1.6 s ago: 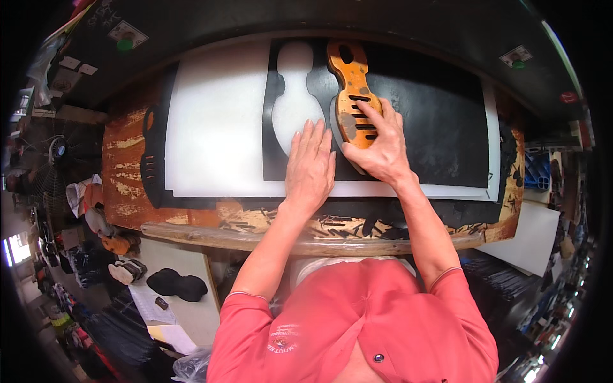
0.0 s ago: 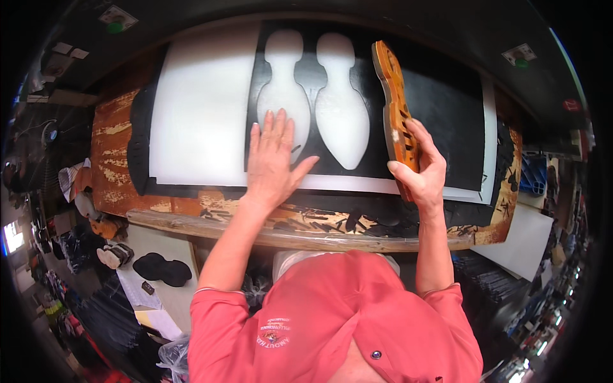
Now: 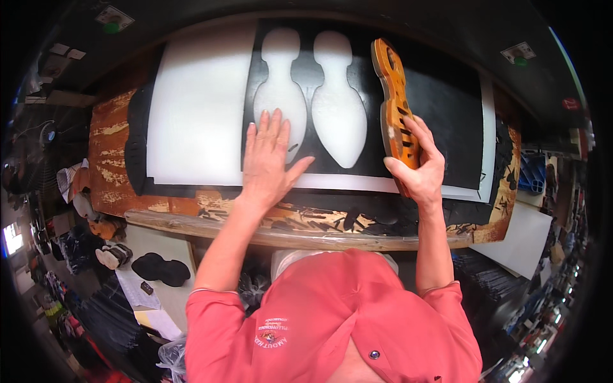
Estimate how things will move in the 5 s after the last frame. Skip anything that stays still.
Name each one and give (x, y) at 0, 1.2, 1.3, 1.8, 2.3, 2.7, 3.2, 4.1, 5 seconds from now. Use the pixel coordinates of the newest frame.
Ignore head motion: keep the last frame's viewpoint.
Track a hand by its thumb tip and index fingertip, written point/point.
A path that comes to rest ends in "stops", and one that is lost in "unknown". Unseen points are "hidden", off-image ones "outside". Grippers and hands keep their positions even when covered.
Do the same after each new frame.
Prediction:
orange sole-shaped cutting die: (396, 113) (350, 68) (358, 76) (367, 68) (378, 59) (386, 52) (375, 85) (393, 91) (399, 89)
large black rubber sheet: (374, 108) (368, 83) (382, 95) (382, 83) (381, 71) (381, 61) (366, 100) stops
worn wooden sliding table: (306, 215) (319, 152) (327, 158) (339, 117) (340, 109) (346, 124) (297, 209) stops
white cutting board: (322, 109) (320, 93) (328, 98) (333, 73) (332, 62) (337, 68) (316, 105) stops
black slotted sole cutout: hidden hidden hidden hidden hidden hidden hidden (378, 99) (159, 144)
left hand: (308, 159)/(290, 119) (299, 152)/(295, 156) (302, 153)/(297, 158) (302, 93)/(290, 103) (307, 85)/(291, 96) (321, 103)/(305, 114) (331, 173)/(327, 178) (383, 140)/(368, 128) (151, 171)/(153, 164)
right hand: (388, 161)/(405, 120) (375, 76)/(385, 66) (444, 86)/(442, 82) (428, 123)/(428, 125) (425, 117)/(427, 120) (442, 138)/(441, 138) (402, 133)/(418, 112) (403, 124)/(400, 94) (412, 130)/(406, 96)

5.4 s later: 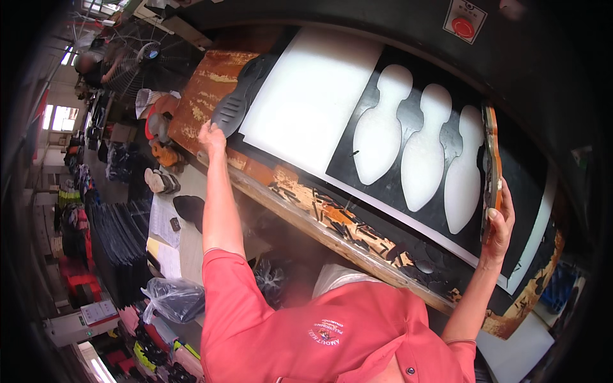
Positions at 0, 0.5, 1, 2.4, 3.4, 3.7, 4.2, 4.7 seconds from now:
orange sole-shaped cutting die: (492, 165) (476, 160) (485, 164) (506, 124) (489, 123) (484, 123) (486, 144) (477, 146)
large black rubber sheet: (450, 158) (450, 158) (450, 158) (490, 122) (473, 120) (467, 120) (464, 156) (464, 156)
worn wooden sliding table: (335, 218) (335, 218) (335, 218) (421, 170) (442, 140) (413, 157) (362, 235) (362, 235)
white cutting board: (385, 134) (385, 134) (385, 134) (444, 107) (473, 105) (441, 118) (435, 142) (435, 142)
black slotted sole cutout: (235, 103) (248, 94) stops
left hand: (210, 125)/(207, 121) (381, 163)/(385, 132) (408, 187)/(418, 155) (441, 175)/(437, 177) (448, 137)/(433, 134) (423, 159)/(409, 158) (420, 218)/(414, 218) (453, 157)/(461, 139)
right hand: (491, 201)/(496, 174) (472, 195)/(478, 165) (463, 197)/(484, 174) (587, 173)/(584, 170) (524, 187)/(523, 187) (504, 207)/(503, 206) (492, 189)/(506, 180) (457, 182)/(481, 154)

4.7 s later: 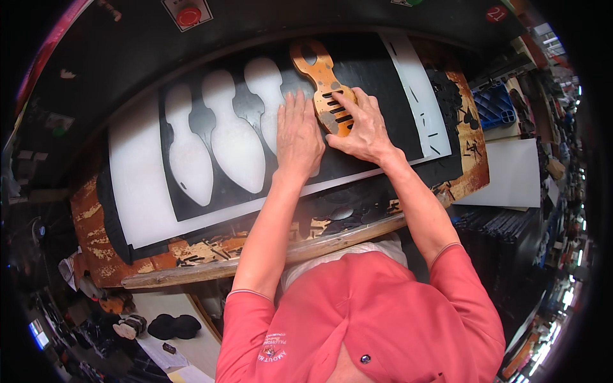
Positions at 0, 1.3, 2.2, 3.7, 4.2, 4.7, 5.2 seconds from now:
orange sole-shaped cutting die: (328, 90) (436, 104) (401, 108) (379, 95) (371, 95) (388, 1) hidden
large black rubber sheet: (306, 120) (306, 120) (306, 120) (306, 120) (305, 117) (303, 7) hidden
worn wooden sliding table: (297, 233) (297, 233) (297, 233) (297, 233) (305, 220) (300, 127) (312, 88)
white cutting board: (273, 129) (273, 129) (273, 129) (273, 129) (285, 130) (270, 38) hidden
black slotted sole cutout: hidden (329, 118) (166, 164) (119, 209) (122, 208) hidden hidden
left hand: (311, 119)/(307, 97) (316, 128)/(308, 126) (148, 170)/(145, 163) (340, 164)/(325, 130) (338, 217)/(340, 213) (333, 104)/(322, 113) (311, 64)/(297, 76)
right hand: (333, 136)/(337, 93) (450, 108)/(433, 104) (407, 147)/(417, 114) (376, 134)/(388, 102) (369, 131)/(383, 104) outside unknown

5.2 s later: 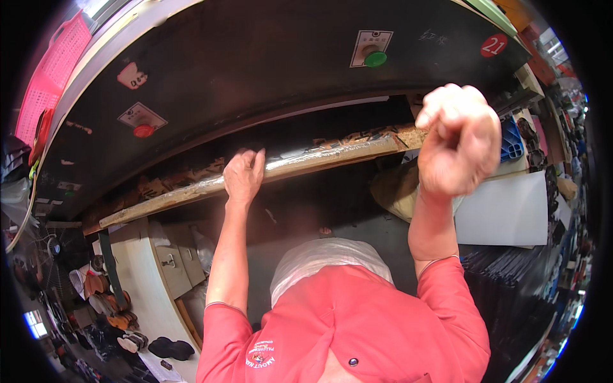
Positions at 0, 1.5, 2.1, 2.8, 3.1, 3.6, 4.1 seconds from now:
orange sole-shaped cutting die: hidden hidden (324, 156) (342, 160) (338, 169) (349, 168) (360, 166)
large black rubber sheet: hidden (256, 119) (272, 180) stops
worn wooden sliding table: (278, 158) (273, 175) (280, 259) stops
white cutting board: hidden (250, 132) (253, 187) stops
black slotted sole cutout: hidden hidden hidden (340, 163) (329, 171) (245, 208) (134, 238)
left hand: (262, 152)/(254, 161) (270, 170)/(260, 181) (295, 252)/(289, 255) (332, 213)/(318, 190) (325, 202)/(324, 199) (236, 224)/(234, 214) (136, 250)/(131, 247)
right hand: (466, 117)/(441, 119) (359, 139)/(356, 152) (314, 182)/(334, 149) (345, 179)/(342, 158) (343, 184)/(337, 166) (343, 198)/(350, 171) (359, 199)/(364, 174)

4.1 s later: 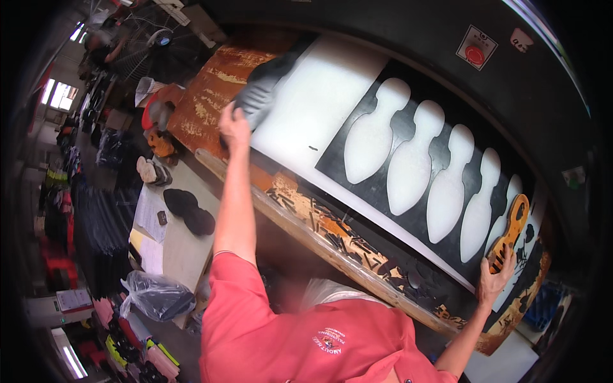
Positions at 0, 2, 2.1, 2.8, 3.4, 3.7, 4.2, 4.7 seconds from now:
orange sole-shaped cutting die: (508, 235) (508, 237) (507, 237) (480, 228) (488, 227) (494, 231) (417, 139) (397, 121)
large black rubber sheet: (436, 168) (452, 194) (451, 197) (431, 188) stops
left hand: (237, 109)/(233, 101) (405, 325)/(404, 319) (404, 330)/(404, 323) (393, 314)/(394, 301) (378, 185)/(381, 164) (374, 164)/(373, 132) (354, 151)/(365, 125) (353, 149)/(364, 120)
right hand: (487, 261)/(508, 245) (505, 255)/(515, 237) (502, 255)/(514, 236) (501, 250)/(506, 241) (466, 260)/(493, 238) (473, 263)/(494, 240) (393, 172)/(419, 147) (371, 143)/(391, 123)

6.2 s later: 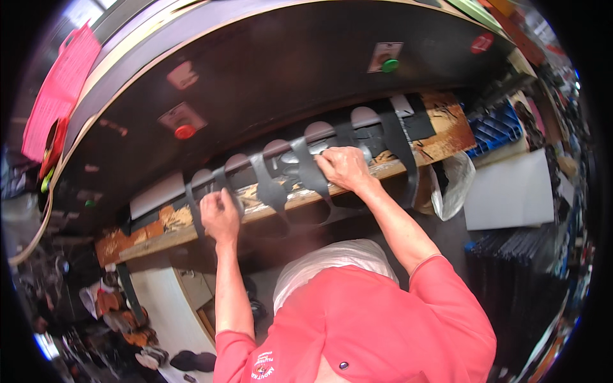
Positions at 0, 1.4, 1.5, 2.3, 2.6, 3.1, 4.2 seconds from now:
orange sole-shaped cutting die: hidden (239, 163) (238, 163) (252, 160) (254, 156) (266, 157) (258, 148)
large black rubber sheet: (292, 139) (286, 173) (286, 173) (286, 173) (286, 173) (286, 173) (281, 176)
worn wooden sliding table: (292, 187) (265, 276) (265, 276) (265, 276) (265, 276) (265, 276) (258, 258)
white cutting board: (273, 146) (234, 193) (234, 193) (234, 193) (234, 193) (234, 193) (230, 180)
black slotted sole cutout: hidden hidden hidden (208, 195) (167, 216) (135, 255) (115, 242)
left hand: (223, 192)/(222, 197) (232, 214)/(218, 195) (235, 217)/(221, 197) (214, 217)/(226, 224) (172, 244)/(173, 239) (208, 229)/(189, 216) (281, 259)/(277, 261)
right hand: (318, 157)/(328, 164) (240, 205)/(236, 168) (241, 206)/(236, 169) (261, 188)/(252, 152) (265, 186)/(254, 151) (274, 193)/(266, 152) (281, 161)/(283, 144)

